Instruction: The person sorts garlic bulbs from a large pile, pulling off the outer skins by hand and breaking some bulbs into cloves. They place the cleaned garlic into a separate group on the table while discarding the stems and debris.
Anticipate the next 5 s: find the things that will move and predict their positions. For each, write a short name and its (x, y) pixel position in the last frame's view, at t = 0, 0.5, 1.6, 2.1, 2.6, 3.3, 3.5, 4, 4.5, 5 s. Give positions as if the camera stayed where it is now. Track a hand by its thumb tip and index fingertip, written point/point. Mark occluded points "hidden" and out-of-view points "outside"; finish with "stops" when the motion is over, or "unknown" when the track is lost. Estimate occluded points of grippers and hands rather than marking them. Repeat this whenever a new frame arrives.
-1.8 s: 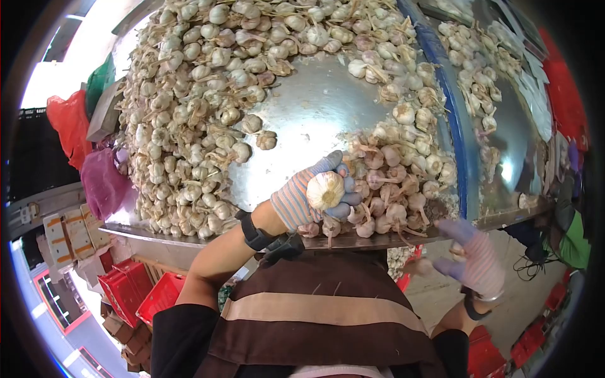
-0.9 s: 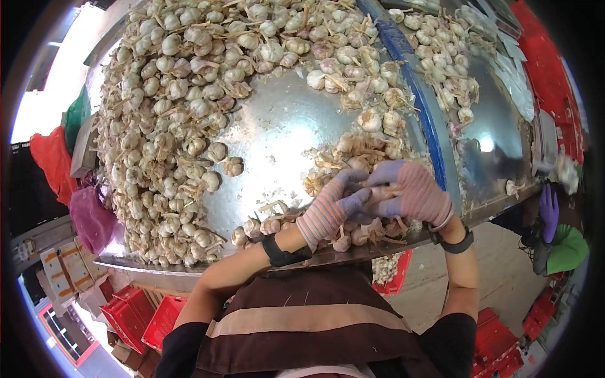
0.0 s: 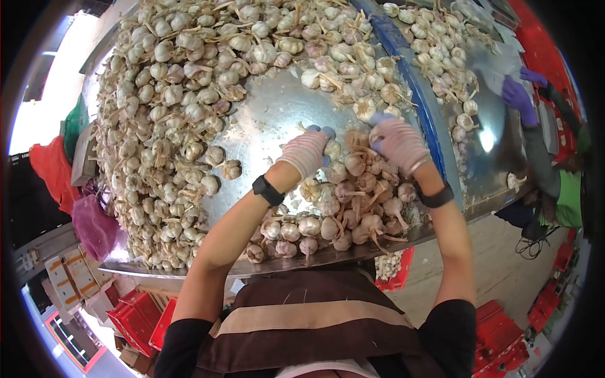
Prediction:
white garlic bulb: (390, 114) (445, 138) hidden hidden hidden hidden hidden hidden hidden hidden
white garlic bulb: (332, 149) hidden (348, 184) (452, 80) hidden hidden hidden hidden hidden hidden
white garlic bulb: hidden hidden hidden hidden (348, 169) (338, 192) (387, 241) hidden hidden hidden
left hand: (325, 159)/(330, 137) (361, 185)/(366, 166) (329, 178)/(338, 172) (300, 249)/(305, 239) (332, 179)/(343, 165) (332, 178)/(353, 186) (376, 243)/(384, 239) (342, 185)/(352, 174) (343, 196)/(349, 186) (358, 205)/(357, 194)
right hand: (376, 138)/(376, 127) (441, 118)/(432, 110) (339, 206)/(346, 161) (445, 84)/(459, 71) (393, 180)/(393, 163) (397, 246)/(403, 200) (374, 261)/(375, 222) (400, 177)/(406, 155) (437, 172)/(432, 158) (433, 242)/(427, 201)

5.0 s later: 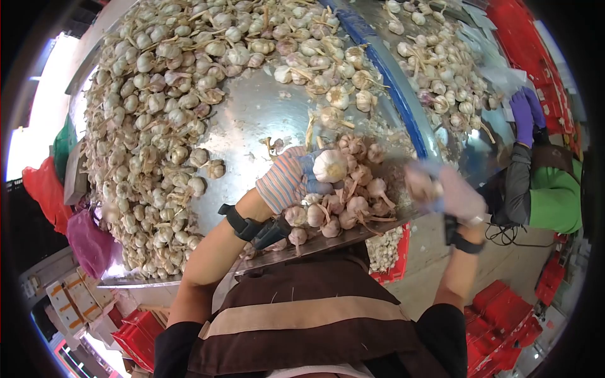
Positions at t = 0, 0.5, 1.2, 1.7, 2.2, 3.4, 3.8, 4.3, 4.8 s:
white garlic bulb: (329, 166) (336, 180) hidden hidden hidden hidden hidden hidden hidden
white garlic bulb: hidden hidden (295, 205) (281, 206) (385, 170) hidden hidden hidden hidden
pinkish garlic bulb: hidden hidden hidden (338, 179) hidden (408, 241) hidden hidden hidden
pinkish garlic bulb: hidden hidden hidden hidden hidden (327, 200) (393, 119) hidden hidden
white garlic bulb: hidden hidden hidden hidden hidden hidden hidden (323, 191) (287, 201)
left hand: (335, 179)/(334, 171) (327, 173)/(331, 167) (288, 226)/(291, 209) (287, 226)/(282, 195) (338, 210)/(343, 198) (323, 198)/(327, 176) (353, 180)/(354, 170) (312, 174)/(319, 179) (278, 186)/(293, 187)
right hand: (420, 211)/(407, 172) (325, 203)/(325, 157) (328, 210)/(325, 194) (345, 175)/(333, 165) (396, 185)/(370, 153) (416, 261)/(398, 229) (391, 118)/(383, 114) (362, 218)/(356, 211) (349, 218)/(347, 202)

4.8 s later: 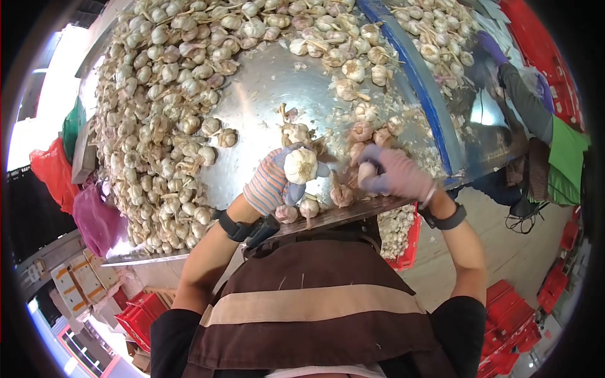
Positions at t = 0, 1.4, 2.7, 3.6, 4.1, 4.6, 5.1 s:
white garlic bulb: (301, 165) (291, 186) hidden (285, 190) (370, 159) hidden hidden
white garlic bulb: hidden (316, 152) (322, 164) (320, 154) (350, 126) hidden hidden
pinkish garlic bulb: (367, 173) (389, 185) hidden (381, 181) (378, 130) hidden hidden
left hand: (291, 149)/(307, 151) (291, 133)/(331, 147) (308, 179)/(331, 154) (298, 138)/(347, 159) (365, 144)/(355, 110) (379, 185)/(390, 178) (352, 189)/(362, 172)
right hand: (365, 185)/(362, 170) (384, 169)/(370, 159) (333, 174)/(336, 157) (367, 170)/(338, 138) (400, 120)/(364, 121) (470, 53)/(468, 55) (396, 170)/(393, 156)

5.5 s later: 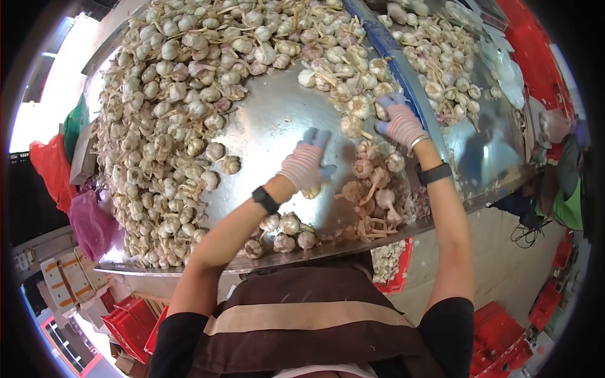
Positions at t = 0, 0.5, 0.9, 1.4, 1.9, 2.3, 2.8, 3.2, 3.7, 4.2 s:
white garlic bulb: (352, 126) (335, 134) (318, 142) (320, 158) (385, 122) hidden hidden hidden hidden hidden
white garlic bulb: hidden hidden (362, 112) (423, 230) hidden hidden hidden hidden hidden hidden
white garlic bulb: hidden hidden hidden hidden hidden hidden hidden hidden (306, 84) (326, 97)
white garlic bulb: hidden hidden hidden hidden hidden hidden hidden hidden (297, 111) (347, 129)
pinkish garlic bulb: hidden hidden hidden hidden hidden hidden hidden (347, 88) (363, 103) (354, 106)
left hand: (331, 169)/(325, 132) (349, 141)/(358, 125) (311, 124)/(325, 127) (304, 131)/(323, 138) (334, 139)/(333, 127) (306, 88)/(308, 72) (305, 70)/(304, 59) (310, 86)/(314, 69) (300, 91)/(309, 72) (342, 112)/(329, 84)
right hand: (380, 121)/(381, 98) (374, 116)/(367, 97) (363, 122)/(357, 99) (418, 244)/(410, 227) (376, 127)/(374, 116) (374, 75)/(370, 69) (351, 75)/(348, 65) (339, 93)/(341, 95) (368, 97)/(345, 87) (365, 102)/(340, 90)

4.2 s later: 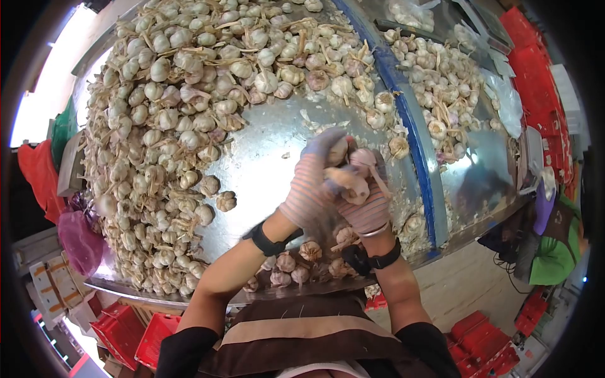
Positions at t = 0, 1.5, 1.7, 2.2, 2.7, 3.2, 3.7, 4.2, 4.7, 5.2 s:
white garlic bulb: hidden (292, 210) (295, 225) (296, 240) hidden hidden hidden hidden hidden hidden
white garlic bulb: hidden (324, 161) (324, 161) (324, 161) (324, 161) (310, 171) (297, 180) (310, 192) (315, 188) (311, 199)
pinkish garlic bulb: hidden (323, 139) (323, 139) (323, 139) (323, 139) (323, 139) (331, 157) (346, 206) (341, 205) (333, 219)
left hand: (352, 173)/(338, 133) (299, 223)/(294, 197) (299, 243)/(299, 217) (292, 261)/(300, 227) (335, 211)/(342, 189) (330, 183)/(329, 175) (294, 182)/(301, 174) (304, 185)/(306, 184) (305, 189)/(300, 185) (306, 198)/(302, 194)
right hand: (374, 156)/(350, 143) (308, 220)/(300, 203) (309, 233)/(306, 216) (343, 242)/(340, 236) (361, 203)/(351, 197) (347, 140)/(334, 120) (349, 146)/(322, 143) (326, 213)/(320, 175) (315, 207)/(322, 174) (312, 220)/(317, 197)

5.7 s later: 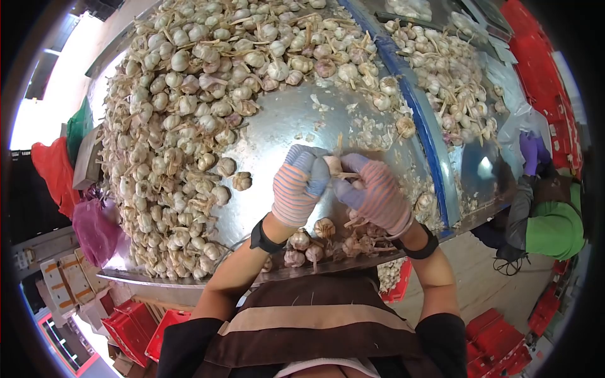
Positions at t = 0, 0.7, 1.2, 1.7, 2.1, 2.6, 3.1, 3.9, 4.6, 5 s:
white garlic bulb: (331, 166) (334, 172) (339, 186) (340, 182) (412, 130) hidden hidden hidden hidden hidden
tan garlic bulb: (406, 126) (406, 126) (406, 126) (406, 126) (405, 125) (404, 124) (431, 170) hidden hidden hidden
left hand: (325, 164)/(321, 163) (330, 177)/(323, 167) (334, 173)/(329, 171) (337, 183)/(351, 177) (350, 179)/(347, 177) (372, 212)/(380, 185) (381, 205)/(391, 185) (348, 197)/(355, 181) (355, 212)/(357, 189) (365, 236)/(368, 204)
right hand: (332, 183)/(335, 166) (330, 181)/(335, 167) (360, 198)/(352, 195) (373, 221)/(373, 183) (401, 131)/(402, 122) (402, 130)/(408, 112) (438, 173)/(428, 162) (361, 204)/(357, 187) (428, 194)/(418, 192) (424, 232)/(422, 207)

